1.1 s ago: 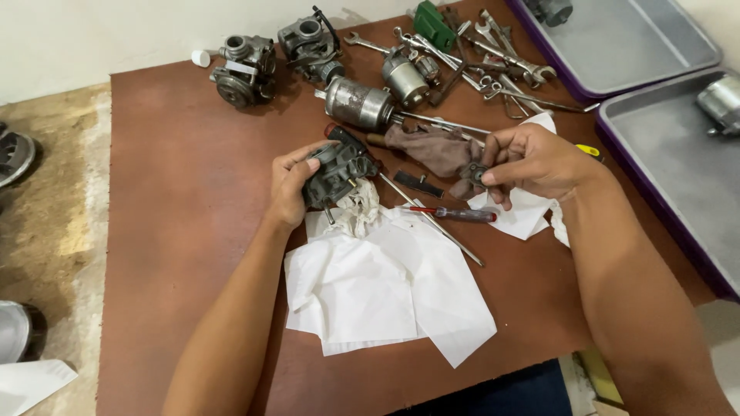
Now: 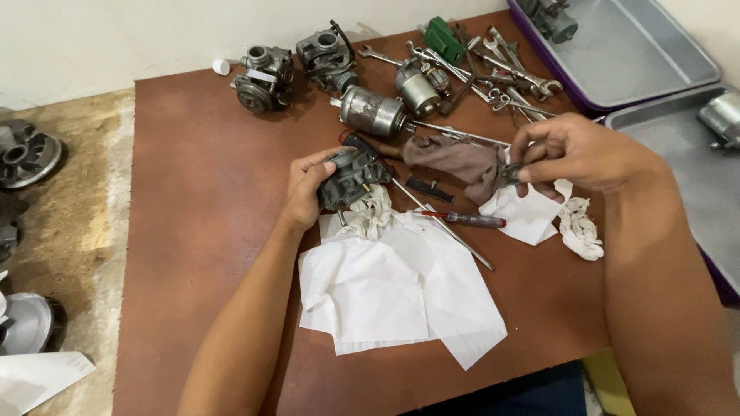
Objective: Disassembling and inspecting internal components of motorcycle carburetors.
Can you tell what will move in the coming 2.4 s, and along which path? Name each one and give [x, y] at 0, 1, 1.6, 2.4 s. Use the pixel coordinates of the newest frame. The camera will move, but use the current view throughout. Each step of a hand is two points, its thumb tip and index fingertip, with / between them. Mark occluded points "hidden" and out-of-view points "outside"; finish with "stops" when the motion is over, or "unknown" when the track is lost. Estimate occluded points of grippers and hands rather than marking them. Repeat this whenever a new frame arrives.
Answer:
small round metal carburetor cover: [510, 173] [393, 163] [389, 171] [392, 174]
left hand: [329, 169]/[352, 152] [339, 168]/[358, 149] [336, 168]/[356, 149] [348, 170]/[360, 153]
right hand: [525, 182]/[515, 170] [385, 172]/[388, 170] [388, 179]/[389, 160] [393, 180]/[386, 162]

